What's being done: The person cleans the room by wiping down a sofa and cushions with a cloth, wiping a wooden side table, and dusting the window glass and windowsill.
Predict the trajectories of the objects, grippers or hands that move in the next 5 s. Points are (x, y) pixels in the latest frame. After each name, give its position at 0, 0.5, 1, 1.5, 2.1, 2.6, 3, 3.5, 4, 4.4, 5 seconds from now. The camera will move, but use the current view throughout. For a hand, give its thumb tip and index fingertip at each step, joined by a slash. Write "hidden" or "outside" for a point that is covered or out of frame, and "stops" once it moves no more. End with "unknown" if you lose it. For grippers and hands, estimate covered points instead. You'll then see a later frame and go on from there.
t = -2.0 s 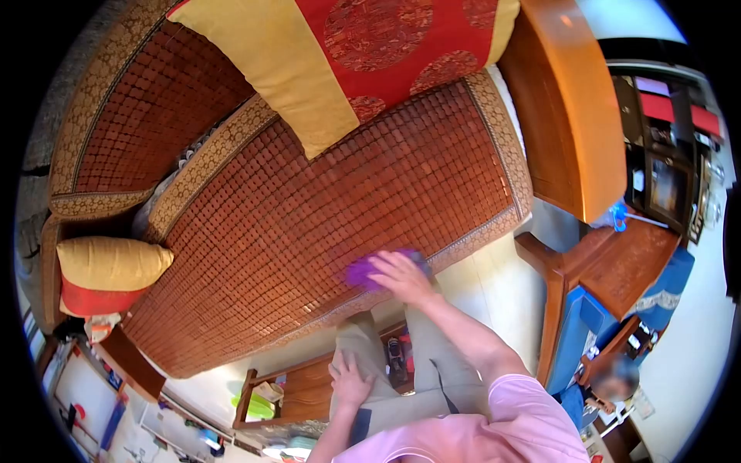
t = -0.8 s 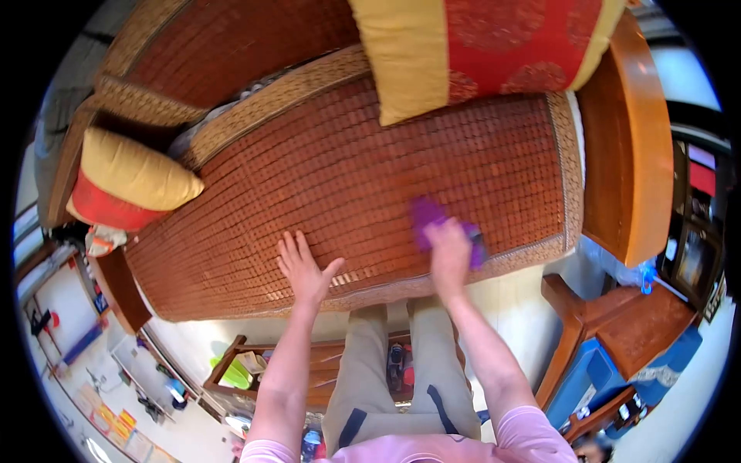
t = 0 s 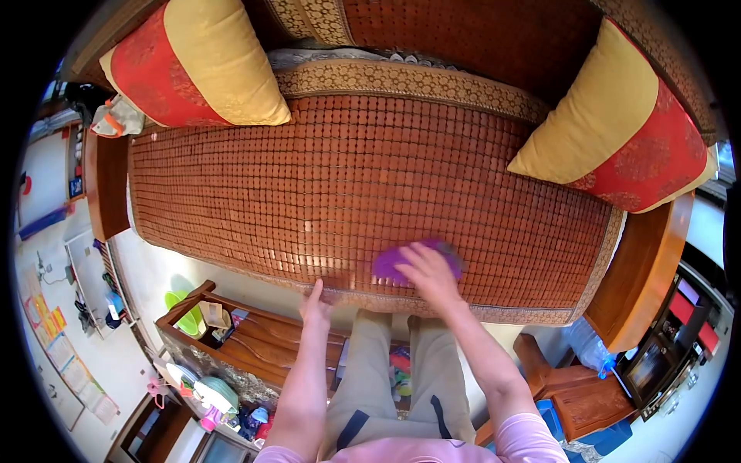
purple cleaning cloth: (415, 262) (387, 177) (507, 124) (422, 121) (431, 221) (354, 242) (377, 117) (324, 225) (291, 262) (303, 121) (254, 152)
left hand: (322, 282)/(311, 282) (317, 220)/(264, 204) (319, 220)/(264, 204) (318, 219)/(264, 203) (319, 221)/(264, 205) (312, 227)/(263, 204) (255, 244)/(225, 216) (255, 243)/(226, 215) (250, 252)/(224, 230) (273, 350)/(258, 330) (270, 346)/(261, 332)
right hand: (419, 268)/(410, 259) (389, 192)/(383, 184) (492, 138)/(498, 120) (424, 134)/(414, 117) (435, 229)/(424, 216) (359, 252)/(345, 240) (372, 139)/(370, 118) (338, 228)/(326, 220) (299, 267)/(287, 262) (304, 145)/(304, 131) (262, 170)/(251, 157)

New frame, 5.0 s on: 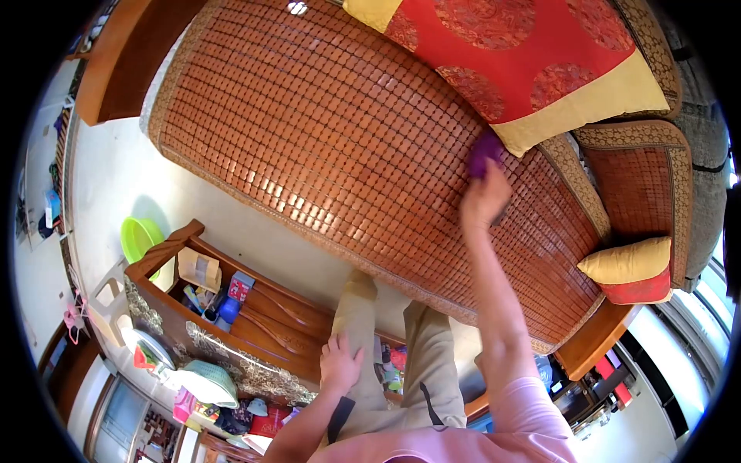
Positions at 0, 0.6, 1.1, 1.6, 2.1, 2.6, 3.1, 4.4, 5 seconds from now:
purple cleaning cloth: (486, 161) (480, 140) (514, 184) (415, 265) (359, 159) (437, 137) (366, 192) (309, 118) (224, 111)
left hand: (362, 351)/(344, 333) (358, 350)/(340, 331) (364, 349)/(346, 332) (341, 347)/(317, 325) (316, 342)/(294, 319) (302, 337)/(282, 315) (293, 334)/(275, 313) (130, 161)/(120, 145) (107, 62)/(95, 60)
right hand: (481, 183)/(482, 164) (472, 152)/(484, 137) (513, 195)/(519, 179) (421, 278)/(411, 264) (366, 182)/(363, 165) (426, 150)/(436, 134) (371, 199)/(374, 179) (321, 126)/(312, 107) (236, 110)/(228, 101)

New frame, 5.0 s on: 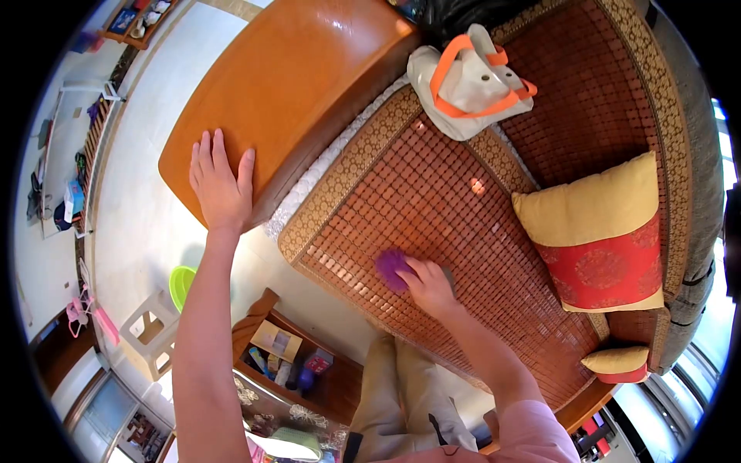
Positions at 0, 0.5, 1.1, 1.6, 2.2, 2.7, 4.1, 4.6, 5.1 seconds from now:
purple cleaning cloth: (401, 271) (364, 179) (333, 178) (473, 149) (389, 228) (400, 327) (477, 291) (422, 287) (512, 299)
right hand: (414, 275)/(407, 263) (372, 201)/(371, 188) (339, 195)/(339, 186) (459, 163)/(469, 153) (381, 250)/(378, 235) (403, 334)/(406, 324) (473, 300)/(483, 291) (427, 291)/(430, 284) (497, 310)/(510, 303)

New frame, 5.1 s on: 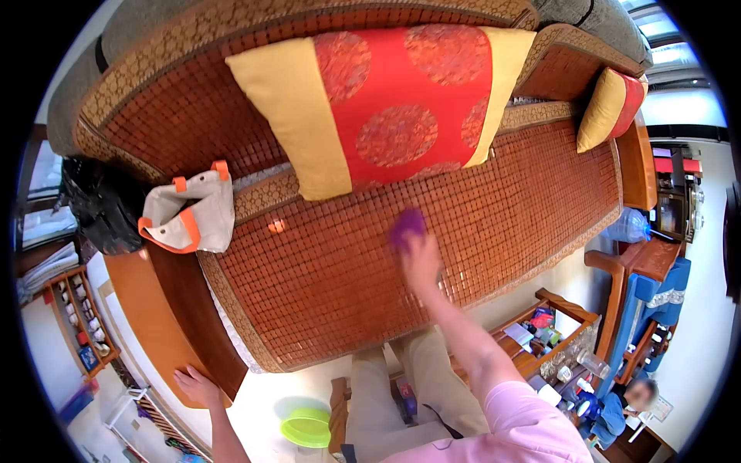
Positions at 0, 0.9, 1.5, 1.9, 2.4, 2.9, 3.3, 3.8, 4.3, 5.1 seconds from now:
purple cleaning cloth: (410, 233) (441, 251) (479, 72) (217, 96) (272, 50) (225, 117) (400, 94) (352, 64) (325, 102) (507, 75)
red and gold cushion: (388, 106) (392, 112) (205, 232) (235, 269) (258, 258) (241, 268) (240, 262) (238, 260) (223, 248) (327, 140)
left hand: (187, 367)/(173, 369) (369, 105)/(363, 63) (157, 302)/(151, 288) (195, 323)/(184, 314) (204, 311)/(196, 304) (208, 306)/(196, 297) (206, 295)/(193, 286) (205, 298)/(192, 288) (180, 300)/(169, 292) outside
right hand: (410, 255)/(411, 238) (450, 264)/(444, 250) (482, 71)/(494, 65) (220, 109)/(224, 88) (256, 64)/(273, 51) (235, 138)/(233, 134) (385, 104)/(391, 92) (372, 58)/(371, 45) (327, 114)/(330, 102) (512, 76)/(517, 71)

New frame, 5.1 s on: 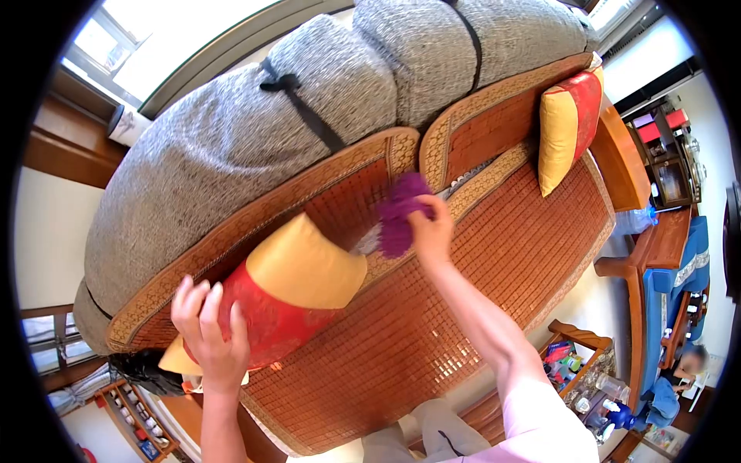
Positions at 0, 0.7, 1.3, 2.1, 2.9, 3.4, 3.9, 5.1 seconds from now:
purple cleaning cloth: (403, 213) (440, 156) (436, 167) (467, 148) (487, 122) (476, 157) (510, 153) (530, 100)
left hand: (224, 306)/(212, 281) (339, 92)/(312, 49) (338, 89)/(308, 51) (332, 89)/(294, 56) (336, 87)/(295, 56) (454, 28)/(430, 4) (492, 9)/outside (490, 10)/outside
right hand: (409, 210)/(413, 201) (444, 151)/(455, 146) (435, 164)/(442, 161) (475, 129)/(468, 138) (493, 115)/(498, 114) (485, 144)/(481, 154) (509, 147)/(515, 151) (524, 100)/(526, 94)

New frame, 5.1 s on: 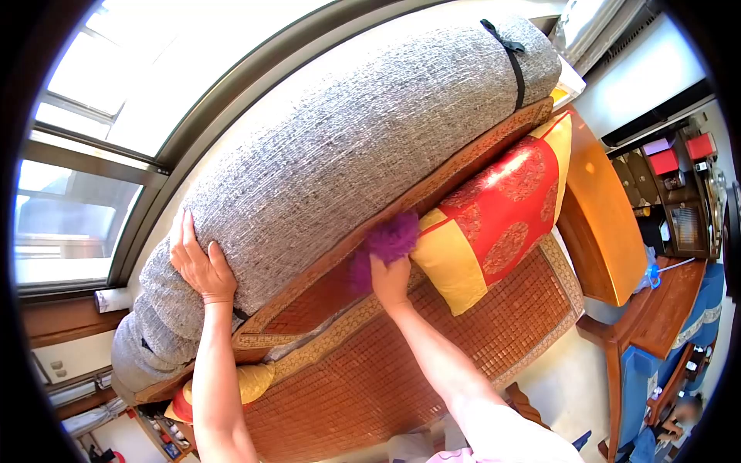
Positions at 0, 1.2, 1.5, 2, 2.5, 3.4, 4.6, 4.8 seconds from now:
purple cleaning cloth: (387, 245) (276, 380) (405, 308) (461, 237) (490, 196) (521, 180) (605, 182) (601, 172)
red and gold cushion: (496, 214) (362, 295) (350, 311) stops
left hand: (212, 239)/(185, 212) (211, 238)/(185, 213) (211, 238)/(185, 213) (207, 241)/(183, 214) (198, 242)/(178, 219) (425, 85)/(403, 50) (392, 84)/(379, 54) (403, 94)/(381, 69)
right hand: (371, 253)/(384, 235) (300, 376)/(290, 358) (418, 311)/(421, 290) (457, 235)/(466, 226) (487, 192)/(496, 188) (523, 175)/(528, 170) (604, 195)/(609, 187) (599, 184)/(601, 173)

